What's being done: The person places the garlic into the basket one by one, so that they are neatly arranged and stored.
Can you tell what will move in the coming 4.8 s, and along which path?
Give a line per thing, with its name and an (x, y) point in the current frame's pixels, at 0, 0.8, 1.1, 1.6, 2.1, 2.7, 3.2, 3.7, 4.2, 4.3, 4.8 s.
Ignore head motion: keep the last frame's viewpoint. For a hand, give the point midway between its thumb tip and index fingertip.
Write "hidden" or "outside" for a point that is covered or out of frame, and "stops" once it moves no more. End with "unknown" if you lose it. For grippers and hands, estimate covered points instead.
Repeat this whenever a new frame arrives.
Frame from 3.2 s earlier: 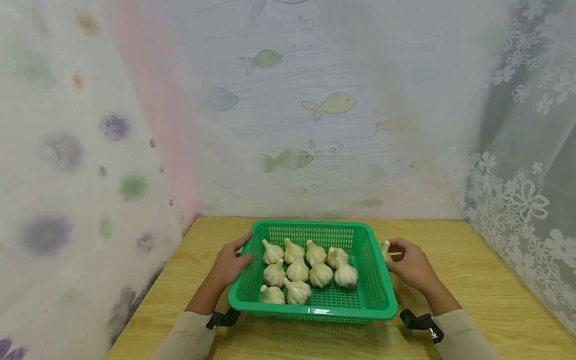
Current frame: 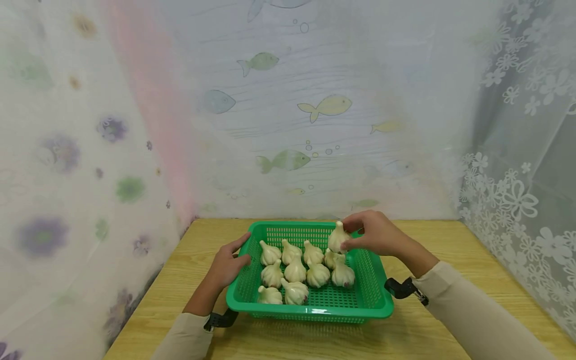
white garlic bulb: (339, 240) (329, 269) (326, 279) (323, 286) (326, 296) (333, 299) (327, 299) (323, 298) stops
right hand: (337, 237) (325, 262) (323, 272) (320, 278) (320, 284) (327, 292) (325, 296) (321, 298) (325, 294) (325, 294) (330, 278)

